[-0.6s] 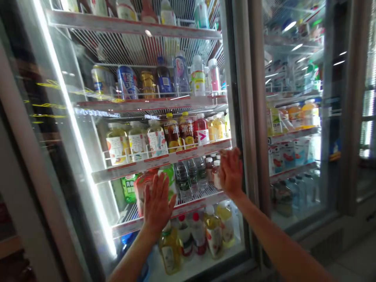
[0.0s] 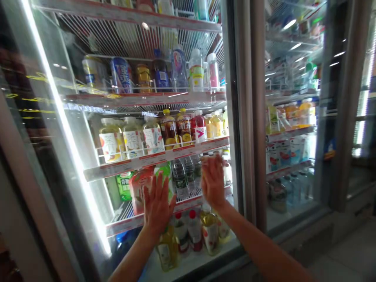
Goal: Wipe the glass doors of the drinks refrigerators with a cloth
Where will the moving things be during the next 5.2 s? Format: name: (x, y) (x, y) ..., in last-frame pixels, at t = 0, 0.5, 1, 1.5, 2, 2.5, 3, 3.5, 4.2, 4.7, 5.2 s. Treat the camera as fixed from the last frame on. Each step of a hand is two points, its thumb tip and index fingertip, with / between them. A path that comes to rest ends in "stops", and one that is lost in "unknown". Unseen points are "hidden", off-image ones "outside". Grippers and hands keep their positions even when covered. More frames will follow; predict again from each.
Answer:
small beige cloth: (214, 161) (204, 174) (203, 199) (225, 159) (227, 124) (194, 115) (197, 96) (201, 78) (132, 96) (130, 95) (98, 83)
left hand: (174, 193)/(169, 178) (181, 203)/(176, 188) (181, 211)/(177, 196) (164, 212)/(160, 197) (142, 159)/(126, 140) (135, 146)/(117, 125) (135, 145)/(119, 123) (118, 130)/(101, 107) (89, 128)/(69, 109) (153, 116)/(147, 90) unknown
right hand: (206, 177)/(205, 163) (207, 189)/(201, 179) (204, 213)/(194, 204) (214, 174)/(214, 161) (214, 141)/(219, 123) (196, 132)/(188, 116) (194, 115)/(186, 98) (188, 98)/(184, 76) (143, 115)/(125, 98) (136, 100)/(134, 68) (197, 102)/(199, 85)

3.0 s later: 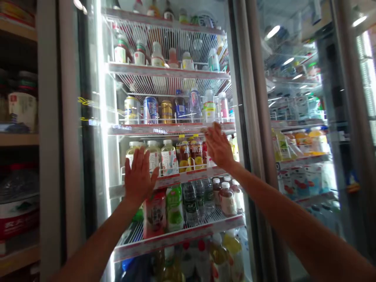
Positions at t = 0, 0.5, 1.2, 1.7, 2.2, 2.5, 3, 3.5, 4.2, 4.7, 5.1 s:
small beige cloth: (212, 129) (216, 116) (161, 128) (163, 131) (141, 121) (132, 117) (101, 116) (94, 109) hidden hidden (228, 108)
left hand: (158, 168)/(150, 150) (147, 155)/(138, 137) (127, 153)/(116, 138) (176, 145)/(175, 126) unknown
right hand: (208, 144)/(203, 130) (205, 130)/(203, 115) (167, 143)/(156, 131) (168, 135)/(170, 114) (211, 133)/(214, 120) (212, 134)/(213, 122) (214, 136)/(215, 124) (217, 137)/(217, 123) (228, 144)/(228, 133) (244, 142)/(243, 130) (256, 140)/(255, 126)

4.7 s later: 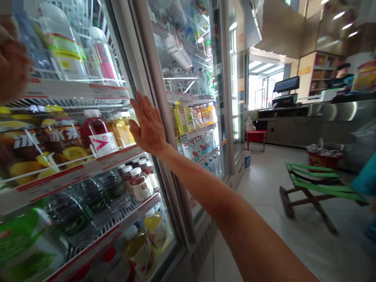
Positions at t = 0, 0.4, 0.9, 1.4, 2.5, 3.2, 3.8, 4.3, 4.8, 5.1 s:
small beige cloth: hidden (72, 51) (118, 130) (120, 183) hidden hidden outside outside (90, 182) (125, 161)
right hand: (129, 120)/(128, 101) (145, 116)/(143, 97) (147, 142)/(142, 122) (134, 169)/(125, 149) (30, 214)/outside outside (18, 261)/outside (99, 214)/(75, 203) (138, 192)/(126, 179) (152, 186)/(145, 172)

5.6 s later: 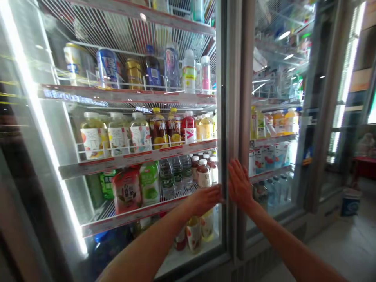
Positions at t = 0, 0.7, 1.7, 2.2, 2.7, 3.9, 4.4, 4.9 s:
small beige cloth: (218, 194) (169, 171) (63, 168) (90, 134) (192, 110) (206, 69) (198, 39) outside
left hand: (212, 196)/(223, 192) (160, 186)/(174, 175) (87, 183)/(77, 167) (74, 168)/(32, 148) (78, 163)/(36, 144) (74, 101)/(61, 80) (25, 84)/outside outside
right hand: (229, 177)/(229, 163) (193, 176)/(189, 161) (139, 188)/(126, 172) (80, 162)/(78, 144) (182, 128)/(184, 109) (196, 87)/(194, 71) (182, 56)/(185, 39) (70, 26)/outside

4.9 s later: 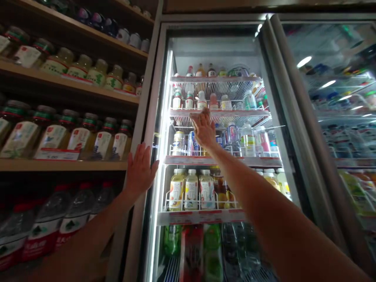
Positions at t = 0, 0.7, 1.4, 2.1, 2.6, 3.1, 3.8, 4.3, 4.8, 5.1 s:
small beige cloth: (200, 116) (160, 180) (195, 200) (235, 198) (262, 209) (315, 242) (252, 271) (232, 221) (204, 257) (184, 233)
left hand: (156, 161)/(149, 146) (152, 188)/(149, 171) (180, 203)/(177, 184) (213, 226)/(212, 206) (235, 236)/(233, 213) (253, 276)/(247, 247) outside/(231, 260) outside/(207, 257) outside/(180, 261) outside/(161, 257)
right hand: (194, 130)/(189, 119) (171, 188)/(156, 183) (205, 212)/(192, 203) (243, 222)/(230, 207) (269, 225)/(256, 209) (311, 268)/(305, 247) outside/(244, 270) (241, 265)/(227, 243) (213, 280)/(199, 259) (192, 270)/(179, 247)

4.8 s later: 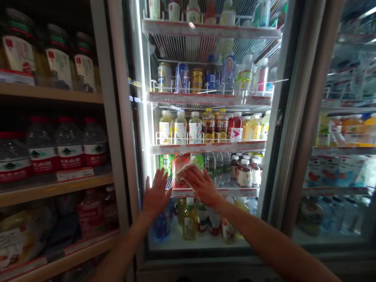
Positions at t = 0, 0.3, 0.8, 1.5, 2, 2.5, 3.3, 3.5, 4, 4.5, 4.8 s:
small beige cloth: (186, 171) (171, 157) (160, 188) (214, 187) (247, 158) (269, 169) (237, 148) (268, 134) (208, 143) (214, 117) (184, 131)
left hand: (169, 185)/(166, 172) (157, 184)/(152, 170) (147, 186)/(141, 171) (195, 192)/(195, 176) (209, 189)/(211, 173) (206, 178)/(207, 162) (196, 159)/(194, 143) (194, 158)/(191, 141) (188, 154)/(183, 138) (175, 152)/(168, 135) (165, 151)/(158, 135)
right hand: (192, 182)/(182, 172) (177, 177)/(166, 165) (166, 194)/(154, 188) (218, 194)/(209, 185) (242, 179)/(241, 166) (259, 177)/(261, 164) (240, 160)/(234, 147) (250, 150)/(256, 135) (216, 155)/(208, 143) (208, 140)/(203, 125) (188, 148)/(177, 137)

